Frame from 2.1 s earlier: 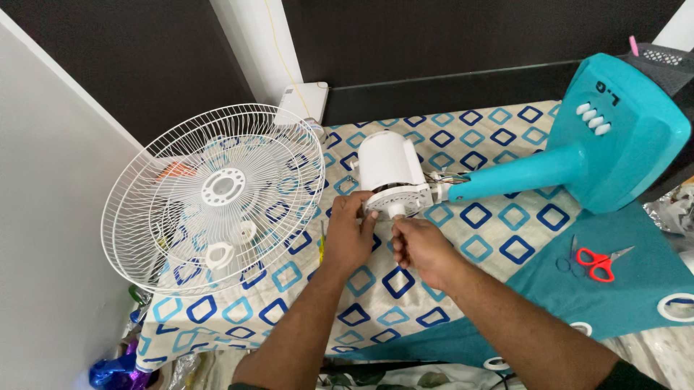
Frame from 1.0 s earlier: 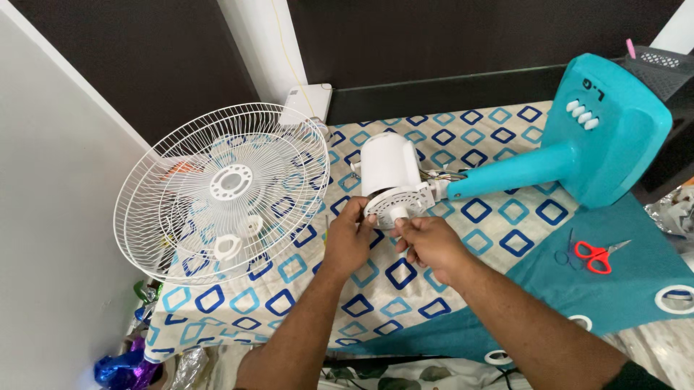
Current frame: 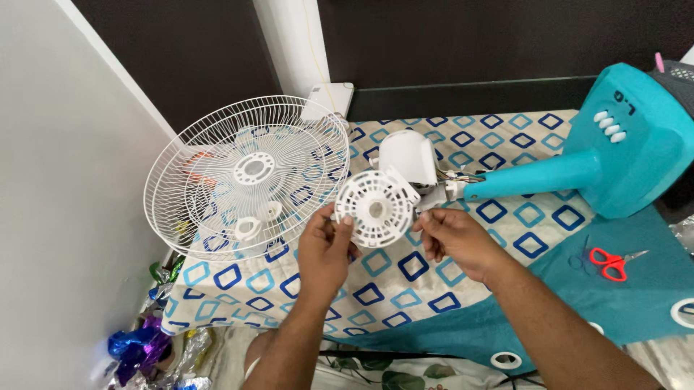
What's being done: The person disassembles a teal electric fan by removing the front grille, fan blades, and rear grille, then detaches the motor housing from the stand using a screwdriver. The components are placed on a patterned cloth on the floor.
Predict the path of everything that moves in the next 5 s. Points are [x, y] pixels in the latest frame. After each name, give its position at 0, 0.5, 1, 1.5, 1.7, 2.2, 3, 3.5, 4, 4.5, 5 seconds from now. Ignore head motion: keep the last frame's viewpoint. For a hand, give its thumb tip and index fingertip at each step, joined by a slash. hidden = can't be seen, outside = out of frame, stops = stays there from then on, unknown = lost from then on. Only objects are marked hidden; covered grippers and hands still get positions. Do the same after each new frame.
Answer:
white round perforated motor cover: [375, 208] [274, 197] [274, 202] stops
white cylindrical motor housing: [408, 157] [408, 157] [408, 157] [408, 164] [412, 163] [417, 194] [419, 198] stops
teal fan stand with base: [605, 155] [605, 155] [605, 155] [605, 155] [605, 155] [589, 135] [586, 133] [594, 138] stops
grey fan motor with shaft: [408, 191] [410, 193] [410, 193] [408, 193] [413, 194] [442, 222] [442, 231] stops
small white oscillation knob: [373, 161] [373, 161] [373, 161] [373, 161] [373, 161] [375, 204] [381, 207] [390, 200] stops
left hand: [350, 218]/[347, 205] [263, 199]/[239, 188] [341, 220]/[333, 208] [376, 227]/[366, 209] [376, 217]/[368, 202] [393, 207]/[380, 197] [399, 213]/[391, 202] [380, 199]/[392, 211] [385, 211]/[385, 201] [384, 197]/[389, 203] [380, 195]/[388, 204]
right hand: [424, 217]/[423, 237] [417, 237]/[423, 252] [421, 222]/[415, 240] [405, 200]/[405, 218] [414, 209]/[418, 225] [442, 249]/[446, 259] [424, 198]/[441, 173] [406, 219]/[402, 162] stops

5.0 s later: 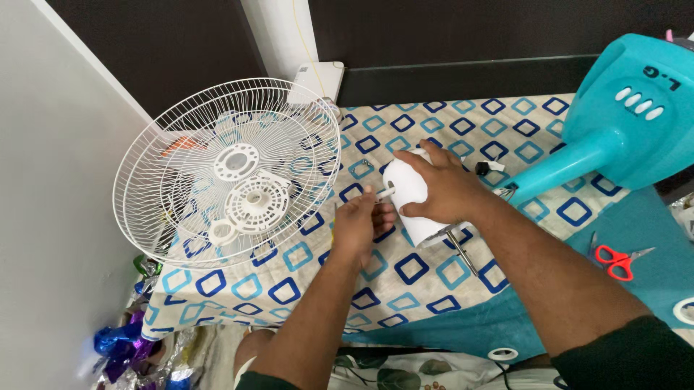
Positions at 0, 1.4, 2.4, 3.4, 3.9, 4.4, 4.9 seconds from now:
white cylindrical motor housing: [415, 196] [414, 198] [430, 189] [414, 174] [403, 165] stops
grey fan motor with shaft: [446, 232] [446, 232] [446, 224] [423, 210] [406, 200] stops
left hand: [375, 190]/[383, 200] [276, 215]/[272, 214] [438, 245]/[424, 198] [410, 197]/[381, 179] [388, 184]/[368, 166] [383, 187]/[373, 165] [377, 186]/[367, 167]
right hand: [405, 217]/[400, 154] [405, 217]/[402, 155] [495, 233]/[490, 174] [475, 211]/[480, 177] [460, 204]/[469, 171] [451, 195]/[462, 182] [454, 208]/[458, 201]

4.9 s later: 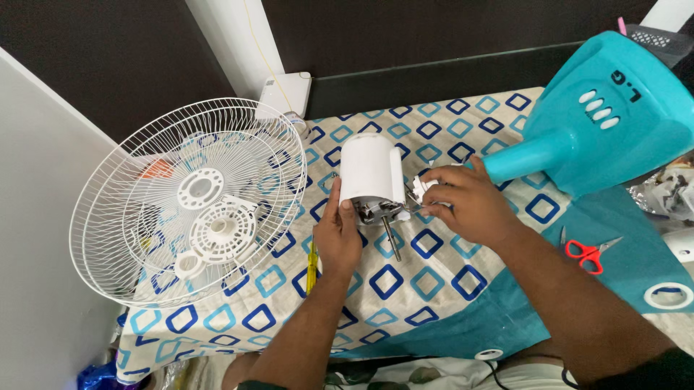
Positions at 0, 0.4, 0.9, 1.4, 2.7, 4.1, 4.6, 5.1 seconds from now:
white cylindrical motor housing: [372, 172] [373, 172] [374, 172] [374, 170] [358, 175] [360, 182] [356, 181] [370, 184]
teal fan stand with base: [573, 133] [572, 134] [569, 132] [573, 131] [563, 150] [571, 165] [563, 129] [568, 161]
grey fan motor with shaft: [381, 209] [380, 209] [380, 207] [381, 207] [361, 215] [371, 221] [371, 220] [378, 230]
left hand: [347, 200]/[337, 181] [350, 201]/[339, 180] [352, 199]/[340, 179] [353, 199]/[341, 177] [328, 204]/[320, 183] [373, 188]/[336, 180] [362, 191]/[340, 185] [375, 199]/[348, 180]
right hand: [427, 215]/[430, 207] [419, 227]/[420, 218] [437, 214]/[435, 200] [582, 193]/[605, 182] [583, 169]/[622, 163] [583, 146]/[634, 140] [598, 168]/[628, 158] [581, 230]/[611, 203]

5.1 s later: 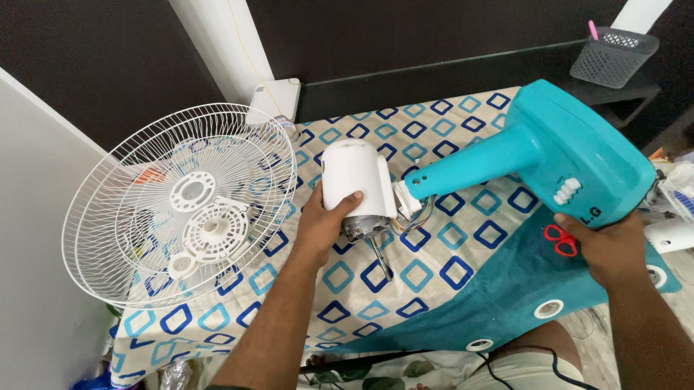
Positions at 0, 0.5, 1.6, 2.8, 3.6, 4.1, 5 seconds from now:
white cylindrical motor housing: [357, 182] [354, 180] [357, 184] [342, 176] stops
grey fan motor with shaft: [365, 226] [364, 218] [367, 220] [374, 238] stops
yellow screwdriver: hidden hidden [304, 257] [463, 157] [425, 144] stops
left hand: [361, 196]/[336, 179] [338, 192]/[331, 187] [311, 267]/[298, 244] [412, 197]/[408, 165] [415, 197]/[407, 171] stops
right hand: [559, 218]/[587, 191] [557, 216]/[579, 199] [545, 228]/[558, 231] [454, 160]/[454, 145] [416, 152]/[428, 120] [410, 153]/[424, 118] [407, 152]/[412, 119]

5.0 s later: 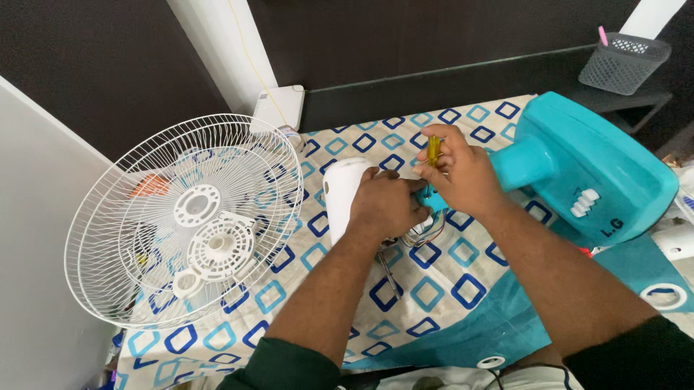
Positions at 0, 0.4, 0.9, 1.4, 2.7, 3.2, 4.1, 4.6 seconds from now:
white cylindrical motor housing: [346, 191] [346, 189] [344, 191] [344, 190] [347, 190] [348, 190] [373, 197] [370, 191]
grey fan motor with shaft: [383, 256] [383, 256] [381, 256] [379, 255] [383, 255] [384, 255] [372, 239] [381, 230]
yellow screwdriver: [433, 158] [418, 162] [422, 159] [425, 160] [431, 162] [434, 165] [422, 255] [429, 313]
left hand: [427, 215]/[418, 190] [425, 215]/[417, 189] [427, 215]/[417, 191] [425, 214]/[418, 186] [427, 215]/[418, 188] [428, 213]/[420, 190] [374, 171]/[369, 157] [366, 199]/[349, 207]
right hand: [418, 166]/[424, 133] [415, 172]/[407, 138] [422, 168]/[414, 127] [426, 159]/[419, 130] [422, 167]/[421, 142] [430, 170]/[422, 146] [400, 262]/[407, 258] [385, 249]/[389, 270]

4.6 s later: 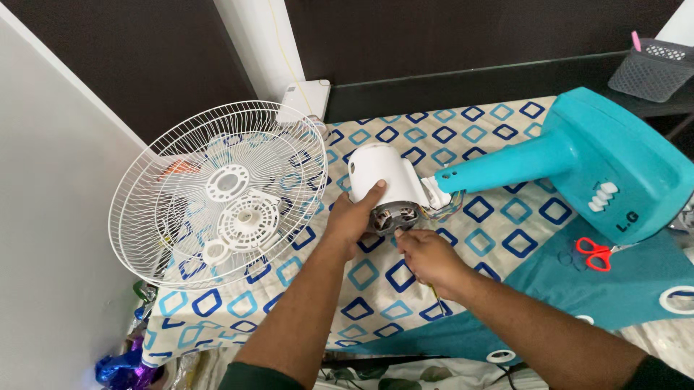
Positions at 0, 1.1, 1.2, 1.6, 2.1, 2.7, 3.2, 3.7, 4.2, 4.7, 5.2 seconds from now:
white cylindrical motor housing: [385, 179] [243, 150] [234, 149] [288, 170] stops
yellow screwdriver: [437, 296] [439, 311] [440, 305] [444, 305] [440, 300] [504, 279] [475, 240] [470, 250] [466, 248] [466, 247] [479, 248]
left hand: [382, 184]/[364, 194] [238, 163]/[207, 156] [234, 167]/[199, 163] [262, 161]/[244, 158] [338, 211]/[332, 200] [398, 242]/[356, 186] [405, 244]/[366, 190] [404, 247]/[364, 192] [404, 246]/[364, 191] [406, 246]/[365, 190] [402, 240]/[367, 193]
right hand: [398, 234]/[400, 254] [393, 252]/[399, 271] [392, 254]/[397, 270] [393, 262]/[393, 267] [396, 262]/[398, 264] [463, 228]/[469, 242] [478, 184]/[461, 202] [466, 192]/[451, 210] [461, 198]/[451, 209] stops

